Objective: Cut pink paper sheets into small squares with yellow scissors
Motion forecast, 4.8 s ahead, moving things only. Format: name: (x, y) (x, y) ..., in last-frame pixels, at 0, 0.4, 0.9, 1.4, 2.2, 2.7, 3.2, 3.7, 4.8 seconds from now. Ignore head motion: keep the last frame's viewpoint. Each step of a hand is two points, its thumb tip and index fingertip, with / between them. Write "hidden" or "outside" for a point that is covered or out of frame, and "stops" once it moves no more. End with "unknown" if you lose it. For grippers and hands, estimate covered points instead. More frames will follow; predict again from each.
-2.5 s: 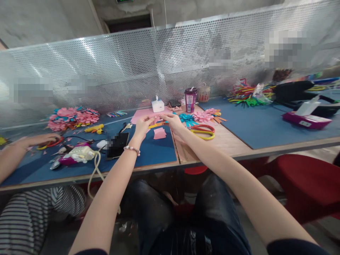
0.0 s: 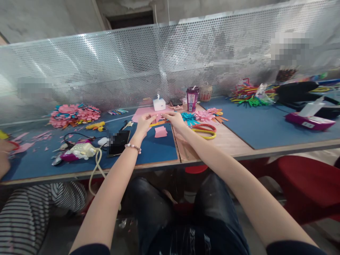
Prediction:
right hand: (161, 114)/(161, 115) (162, 113)/(162, 115) (163, 115)/(163, 116) (163, 114)/(164, 115) (164, 112)/(164, 113) (164, 112)/(165, 113) (159, 116)/(162, 119) (156, 121)/(160, 123) (155, 125)/(158, 127)

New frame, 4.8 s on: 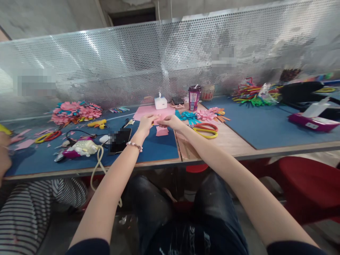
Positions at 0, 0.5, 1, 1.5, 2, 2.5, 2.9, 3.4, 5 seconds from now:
small pink paper piece: (158, 120) (158, 120) (158, 120) (158, 119) (159, 118) (160, 119) (162, 118) (162, 119) (170, 123)
scissors with yellow and red handles: (201, 130) (201, 130) (201, 130) (201, 130) (201, 130) (201, 130) (201, 130) (201, 130) (184, 116)
left hand: (160, 117)/(159, 117) (160, 116)/(159, 116) (161, 116)/(158, 117) (161, 115)/(158, 116) (161, 114)/(159, 116) (161, 115)/(160, 116) (162, 116)/(159, 119) (162, 116)/(161, 117) (169, 124)/(167, 122)
right hand: (157, 123)/(160, 126) (157, 124)/(160, 126) (157, 124)/(160, 126) (158, 124)/(160, 126) (159, 118)/(162, 122) (161, 115)/(165, 120) (165, 111)/(167, 117) (162, 117)/(165, 120) (184, 119)/(188, 121)

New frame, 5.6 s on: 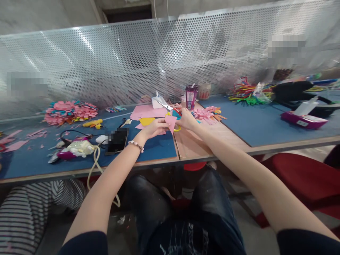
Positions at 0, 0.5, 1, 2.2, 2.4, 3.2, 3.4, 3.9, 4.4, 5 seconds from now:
small pink paper piece: (171, 123) (169, 124) (158, 113) (163, 117) stops
scissors with yellow and red handles: (173, 112) (178, 112) (184, 113) (182, 120) stops
left hand: (170, 124)/(170, 122) (168, 126)/(166, 123) (159, 116)/(158, 115) (165, 115)/(164, 117) stops
right hand: (172, 119)/(177, 110) (177, 118)/(182, 107) (185, 120)/(185, 119) (186, 125)/(182, 124) stops

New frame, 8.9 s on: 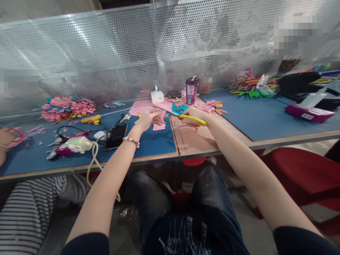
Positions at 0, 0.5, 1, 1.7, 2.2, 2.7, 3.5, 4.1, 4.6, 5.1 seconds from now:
small pink paper piece: (161, 115) (161, 114) (158, 116) (158, 119) (154, 115) (151, 111) (156, 115) (156, 116) (156, 116) (162, 117)
scissors with yellow and red handles: (181, 116) (180, 116) (183, 116) (184, 118) (184, 120) (189, 120) (189, 120) (189, 120) (188, 121) (178, 108)
left hand: (162, 112)/(163, 114) (162, 112)/(161, 115) (157, 112)/(156, 118) (160, 117)/(156, 122) unknown
right hand: (184, 122)/(181, 122) (182, 122)/(183, 124) (182, 116)/(188, 116) unknown

